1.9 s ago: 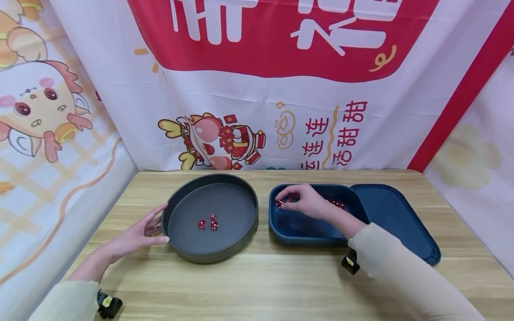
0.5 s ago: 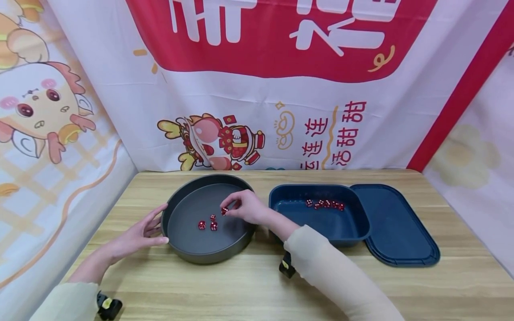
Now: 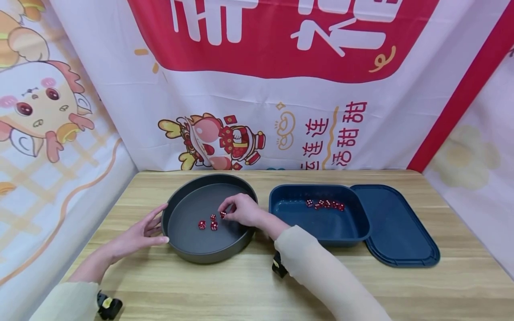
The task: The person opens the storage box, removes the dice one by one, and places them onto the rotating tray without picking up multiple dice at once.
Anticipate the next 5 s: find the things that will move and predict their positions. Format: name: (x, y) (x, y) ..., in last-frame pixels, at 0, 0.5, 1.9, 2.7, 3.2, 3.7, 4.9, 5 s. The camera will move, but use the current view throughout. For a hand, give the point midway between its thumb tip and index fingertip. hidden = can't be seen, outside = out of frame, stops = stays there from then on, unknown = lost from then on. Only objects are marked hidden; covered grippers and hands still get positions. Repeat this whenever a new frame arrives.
red die with white pips: (309, 203) (309, 203) (309, 203) (309, 203) (309, 203) (310, 213) (286, 201) (279, 200)
right hand: (218, 214) (219, 216) (273, 204) (304, 206) (305, 205) (304, 212) (280, 202) (273, 201)

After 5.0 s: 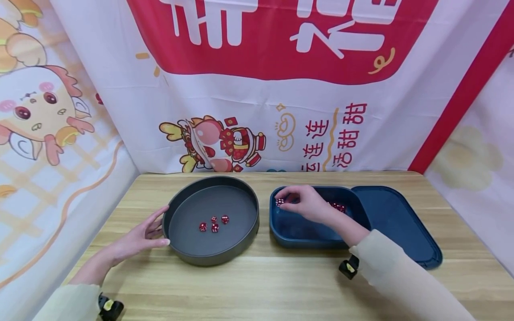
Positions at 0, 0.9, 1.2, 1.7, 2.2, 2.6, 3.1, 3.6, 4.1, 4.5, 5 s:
red die with white pips: (280, 202) (228, 214) (224, 222) (225, 229) stops
right hand: (274, 203) (222, 215) (217, 223) (218, 226) (222, 224) (245, 220) (280, 216) (312, 212) (315, 209) (312, 208) (313, 214)

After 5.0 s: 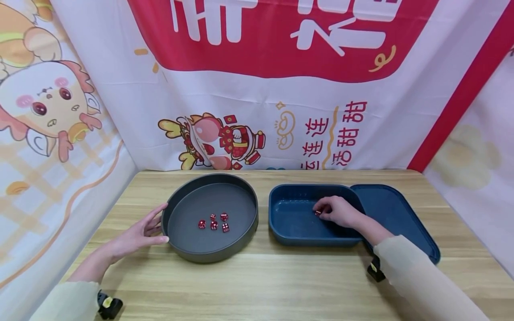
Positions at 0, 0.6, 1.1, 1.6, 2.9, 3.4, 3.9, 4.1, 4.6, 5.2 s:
red die with white pips: (317, 213) (317, 211) (299, 201) (254, 200) (207, 232) stops
right hand: (313, 213) (312, 211) (293, 202) (249, 200) (199, 230) (211, 230) (256, 221) (274, 218) (312, 208) (320, 205)

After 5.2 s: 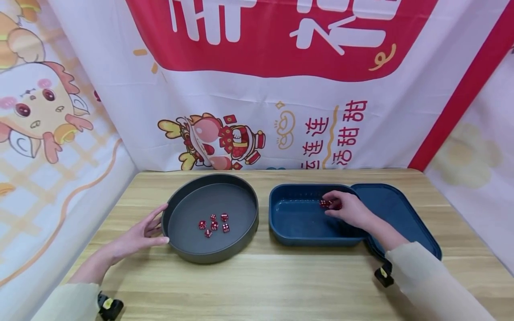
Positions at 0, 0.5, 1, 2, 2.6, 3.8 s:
red die with white pips: (323, 203) (322, 205) (322, 210) (295, 200) (251, 206) (206, 209)
right hand: (320, 205) (317, 206) (315, 210) (290, 200) (245, 206) (200, 210)

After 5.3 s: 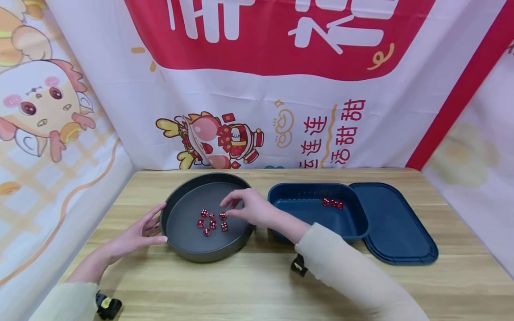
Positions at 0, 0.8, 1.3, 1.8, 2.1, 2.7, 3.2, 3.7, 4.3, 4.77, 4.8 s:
red die with white pips: (325, 202) (325, 202) (325, 202) (325, 202) (325, 202) (324, 204) (322, 209) (314, 202) (278, 200) (244, 205) (240, 205)
right hand: (220, 210) (279, 212) (311, 214) (318, 206) (318, 204) (316, 205) (315, 210) (309, 203) (272, 201) (237, 206) (235, 207)

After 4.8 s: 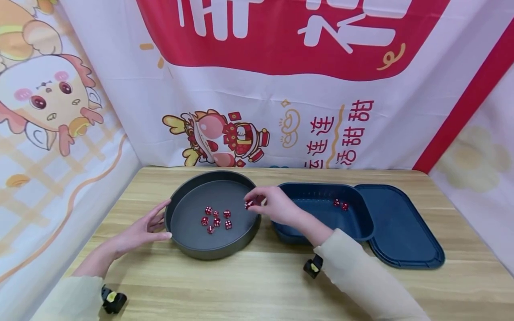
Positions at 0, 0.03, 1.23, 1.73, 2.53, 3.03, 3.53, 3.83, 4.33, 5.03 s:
red die with white pips: (249, 204) (245, 204) (220, 202) (220, 207) stops
right hand: (242, 205) (240, 206) (214, 200) (210, 198) (231, 194) (269, 195) (308, 204) (327, 206) stops

